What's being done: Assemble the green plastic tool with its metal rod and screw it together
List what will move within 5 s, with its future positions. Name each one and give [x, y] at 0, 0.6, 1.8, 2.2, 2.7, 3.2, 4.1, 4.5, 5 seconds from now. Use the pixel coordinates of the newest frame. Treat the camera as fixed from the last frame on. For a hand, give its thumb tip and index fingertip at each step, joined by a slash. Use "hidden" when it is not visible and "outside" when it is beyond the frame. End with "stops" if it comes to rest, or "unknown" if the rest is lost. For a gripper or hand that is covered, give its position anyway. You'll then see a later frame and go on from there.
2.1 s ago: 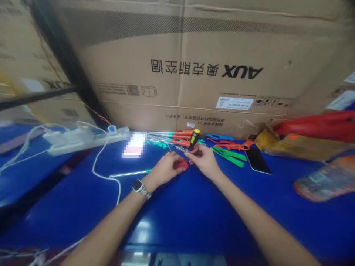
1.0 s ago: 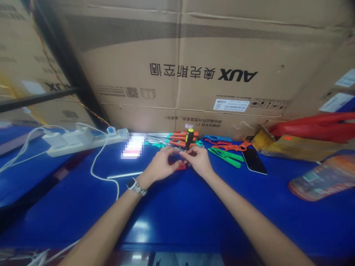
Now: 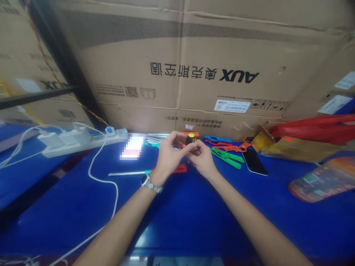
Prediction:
left hand: [196, 144]/[188, 137] [199, 140]/[195, 136] [199, 138]/[195, 135] [204, 141]/[195, 133] [206, 141]/[199, 130] [198, 142]/[197, 135] [199, 140]/[202, 135] [186, 160]/[188, 152] [184, 171]/[179, 168]
right hand: [181, 152]/[193, 152] [182, 155]/[185, 152] [180, 152]/[182, 150] [184, 153]/[187, 156] [187, 153]/[192, 155] [185, 153]/[186, 154] [180, 152]/[185, 149] [185, 152]/[184, 151] [181, 149]/[183, 143]

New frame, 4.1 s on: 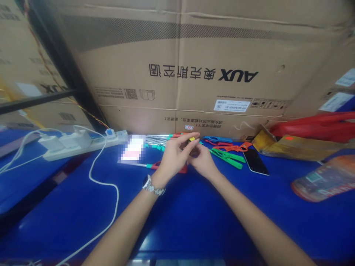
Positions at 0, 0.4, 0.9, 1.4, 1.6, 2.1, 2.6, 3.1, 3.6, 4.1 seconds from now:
black and yellow screwdriver: [191, 146] [191, 149] [188, 147] [193, 149] [202, 145] [201, 179] [203, 180] stops
red lighter with metal rod: [165, 168] [166, 167] [165, 172] [164, 173] [165, 173] [165, 173] [179, 142] [175, 133] [179, 133] [176, 133]
green plastic shell half: [231, 155] [231, 155] [231, 155] [231, 155] [231, 155] [231, 155] [231, 155] [231, 155] [231, 155] [224, 153]
left hand: [199, 141]/[201, 136] [186, 161]/[188, 153] [184, 172]/[179, 169] [183, 173]/[179, 170] [184, 174]/[180, 170] [173, 176]/[173, 171] [177, 146]/[184, 140] [170, 133]/[175, 133] [175, 135]/[178, 135] [212, 155]/[216, 151]
right hand: [180, 153]/[185, 150] [184, 153]/[184, 152] [181, 150]/[183, 144] [183, 150]/[188, 149] [194, 145]/[197, 144] [193, 173]/[199, 168] [194, 148]/[190, 143] [191, 134]/[189, 130] [195, 139]/[191, 130] [226, 162]/[225, 153]

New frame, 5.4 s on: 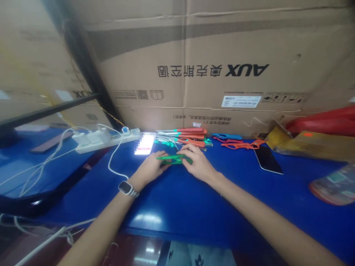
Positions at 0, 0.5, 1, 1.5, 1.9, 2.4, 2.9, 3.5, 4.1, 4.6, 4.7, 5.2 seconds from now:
green plastic shell half: [174, 157] [178, 159] [183, 161] [182, 161] stops
metal rod with wire: hidden hidden hidden hidden hidden [156, 136] [156, 140] [150, 153] [143, 156] stops
left hand: [170, 164]/[171, 164] [173, 158]/[170, 159] [178, 163]/[178, 159] [175, 163]/[175, 162] [170, 150]/[170, 153] [165, 144]/[169, 142] [167, 139]/[169, 139] [166, 157]/[167, 157] [176, 159]/[178, 158] stops
right hand: [183, 158]/[175, 155] [189, 162]/[179, 155] [189, 166]/[182, 155] [192, 169]/[190, 165] [179, 152]/[181, 149] [182, 143]/[182, 146] [187, 150]/[186, 146] [182, 162]/[180, 161] [183, 161]/[179, 160] [184, 159]/[179, 158] [184, 159]/[179, 159] [184, 160]/[181, 162]

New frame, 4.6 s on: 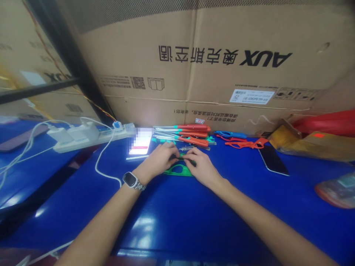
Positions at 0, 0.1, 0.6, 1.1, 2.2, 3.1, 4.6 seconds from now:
left hand: [177, 159]/[179, 159] [177, 158]/[179, 158] [178, 161]/[179, 160] [177, 159]/[178, 159] [177, 165]/[180, 167] [174, 163]/[177, 166] [168, 155]/[168, 153]
right hand: [186, 160]/[180, 158] [186, 159]/[180, 159] [186, 161]/[182, 162] [188, 160]/[184, 163] [190, 166]/[184, 166] [189, 167]/[182, 163] [173, 144]/[176, 143]

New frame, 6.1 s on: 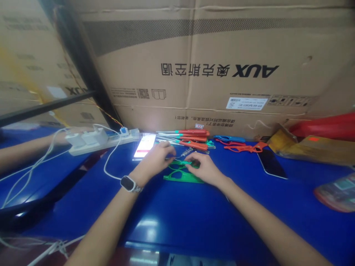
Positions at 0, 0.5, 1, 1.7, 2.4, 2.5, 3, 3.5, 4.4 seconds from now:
small teal plastic trigger: hidden [176, 158] [176, 162] [175, 163] [177, 165] stops
left hand: [173, 158]/[175, 157] [175, 159]/[178, 158] [172, 161]/[175, 161] [169, 161]/[172, 162] [171, 163]/[174, 165] [171, 163]/[175, 165] [172, 164]/[176, 167] [171, 165]/[177, 167] [175, 173]/[172, 169]
right hand: [187, 165]/[185, 163] [176, 159]/[179, 158] [181, 166]/[177, 160] [186, 167]/[182, 166] [186, 170]/[182, 168] [185, 170]/[182, 168] [184, 170]/[182, 166] [178, 167]/[177, 163] [181, 168]/[179, 167]

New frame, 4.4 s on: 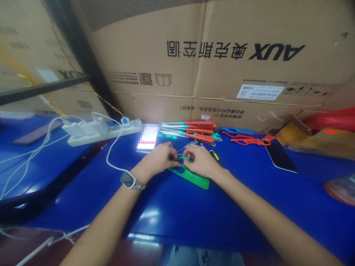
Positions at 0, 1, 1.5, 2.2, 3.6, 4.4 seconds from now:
small clear gas cartridge: [191, 144] [191, 144] [191, 144] [191, 144] [195, 156] [190, 157]
left hand: [180, 166]/[177, 161] [179, 165]/[178, 162] [179, 164]/[178, 162] [185, 160]/[186, 158] [184, 159]/[182, 163] [174, 154]/[180, 156]
right hand: [186, 160]/[184, 160] [186, 158]/[186, 163] [186, 159]/[185, 162] [194, 161]/[191, 158] [197, 161]/[189, 158] [197, 162]/[190, 157]

